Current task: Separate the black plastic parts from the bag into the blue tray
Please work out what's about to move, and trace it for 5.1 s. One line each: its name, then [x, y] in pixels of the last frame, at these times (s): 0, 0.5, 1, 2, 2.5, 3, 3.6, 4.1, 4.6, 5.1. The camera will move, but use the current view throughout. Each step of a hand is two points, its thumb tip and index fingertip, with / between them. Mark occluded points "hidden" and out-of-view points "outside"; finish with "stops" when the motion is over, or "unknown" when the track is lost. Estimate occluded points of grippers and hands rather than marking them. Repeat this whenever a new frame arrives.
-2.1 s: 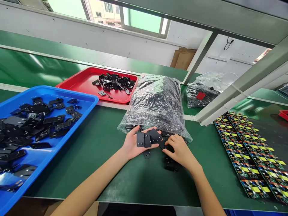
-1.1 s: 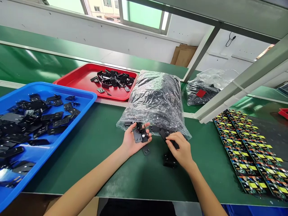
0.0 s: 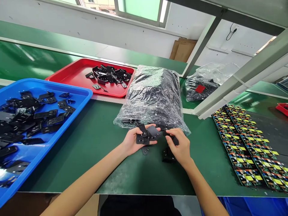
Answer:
bunch of black plastic parts: [147, 135] [148, 137] [149, 140] [147, 136] [147, 135] [142, 132] [140, 136] [148, 149] [149, 150] [138, 134]
left hand: [143, 133]/[155, 126] [148, 141]/[157, 129] [151, 141]/[159, 129] [148, 136]/[156, 125] [146, 134]/[156, 123] [140, 123]/[149, 123] [139, 121]/[143, 132] [153, 137]/[161, 138] [155, 136]/[162, 143] [142, 124]/[147, 124]
right hand: [169, 136]/[166, 133] [163, 139]/[159, 136] [163, 138]/[160, 137] [168, 140]/[173, 150] outside [184, 215]/outside [174, 151]/[173, 150] [167, 143]/[162, 143] [168, 143]/[162, 139] [148, 153]/[147, 146]

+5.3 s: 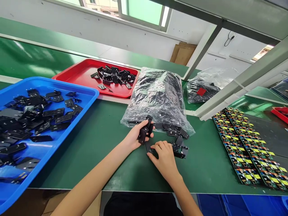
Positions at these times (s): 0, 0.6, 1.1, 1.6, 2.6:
bunch of black plastic parts: [145, 131] [151, 138] [152, 141] [140, 125] [153, 142]
flat black plastic part: [148, 147] [171, 134] [165, 133] hidden hidden
left hand: [149, 121]/[152, 123] [154, 128]/[159, 130] [156, 130]/[161, 133] [140, 115]/[143, 114] [157, 127]/[160, 134]
right hand: [150, 152]/[151, 150] [173, 142]/[173, 139] [166, 141]/[169, 140] [149, 145]/[145, 136] [162, 138]/[160, 137]

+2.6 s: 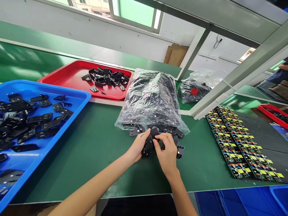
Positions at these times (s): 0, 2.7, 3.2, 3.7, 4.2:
left hand: [153, 129]/[155, 136] [47, 127]/[25, 120] [70, 148]/[77, 141] [92, 150]/[93, 141] [159, 156]/[165, 145]

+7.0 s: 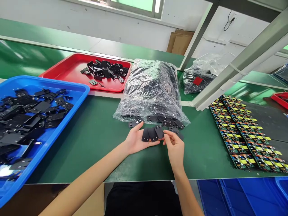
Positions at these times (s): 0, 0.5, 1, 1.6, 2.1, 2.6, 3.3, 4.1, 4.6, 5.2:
bunch of black plastic parts: [152, 134] [146, 125] [142, 122] [148, 128] [148, 128] [151, 130] [146, 129] [139, 130] [136, 127] [136, 129]
flat black plastic part: hidden [179, 137] [176, 138] [162, 128] [156, 128] hidden hidden hidden hidden hidden
left hand: [145, 122]/[161, 130] [138, 117]/[153, 119] [133, 115]/[147, 115] [140, 119]/[155, 123] [140, 120]/[154, 119] [145, 124]/[157, 121] [140, 122]/[154, 123] [136, 123]/[143, 123] [130, 117]/[142, 114] [132, 117]/[146, 117]
right hand: [166, 135]/[164, 132] [177, 138]/[178, 132] [181, 140]/[179, 141] [168, 132]/[165, 131] [155, 139]/[152, 134] [150, 140]/[149, 134] [149, 138]/[145, 135] [112, 80]/[110, 80] [171, 132]/[173, 133] [167, 136]/[173, 133]

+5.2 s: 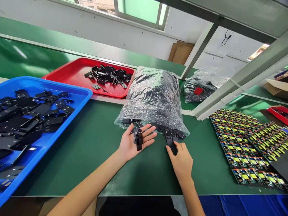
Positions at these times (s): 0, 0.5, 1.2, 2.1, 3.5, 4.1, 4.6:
bunch of black plastic parts: [138, 137] [140, 136] [145, 143] [144, 144] [146, 141] stops
flat black plastic part: [172, 147] [167, 144] [150, 145] [152, 140] hidden hidden hidden
flat black plastic part: hidden [175, 140] [175, 140] [175, 140] [158, 140] [156, 137] hidden
left hand: [135, 125]/[149, 124] [138, 125]/[152, 127] [143, 136]/[154, 127] [141, 137]/[158, 131] [141, 127]/[156, 130] [139, 126]/[155, 127] [138, 127]/[152, 126]
right hand: [169, 146]/[174, 142] [170, 146]/[171, 147] [156, 146]/[153, 153] [176, 143]/[180, 143] [164, 146]/[159, 148] [149, 156]/[150, 162] [145, 153]/[143, 158]

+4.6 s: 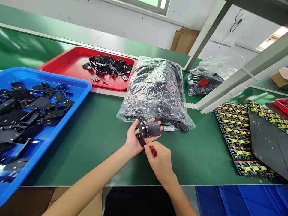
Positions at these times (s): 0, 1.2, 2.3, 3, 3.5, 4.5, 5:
bunch of black plastic parts: [148, 132] [151, 137] [148, 131] [153, 138] [152, 137] [149, 132] [152, 138]
flat black plastic part: hidden hidden hidden hidden [182, 125] [183, 127] [152, 136]
left hand: [141, 120]/[154, 119] [145, 122]/[160, 124] [141, 119]/[154, 118] [149, 124]/[161, 125] [148, 124]/[160, 124] [147, 123]/[156, 121] [150, 129]/[161, 126]
right hand: [148, 146]/[146, 151] [165, 139]/[163, 145] [172, 134]/[169, 131] [163, 134]/[160, 141] [179, 130]/[178, 127] [188, 129]/[184, 129] [162, 144]/[156, 139]

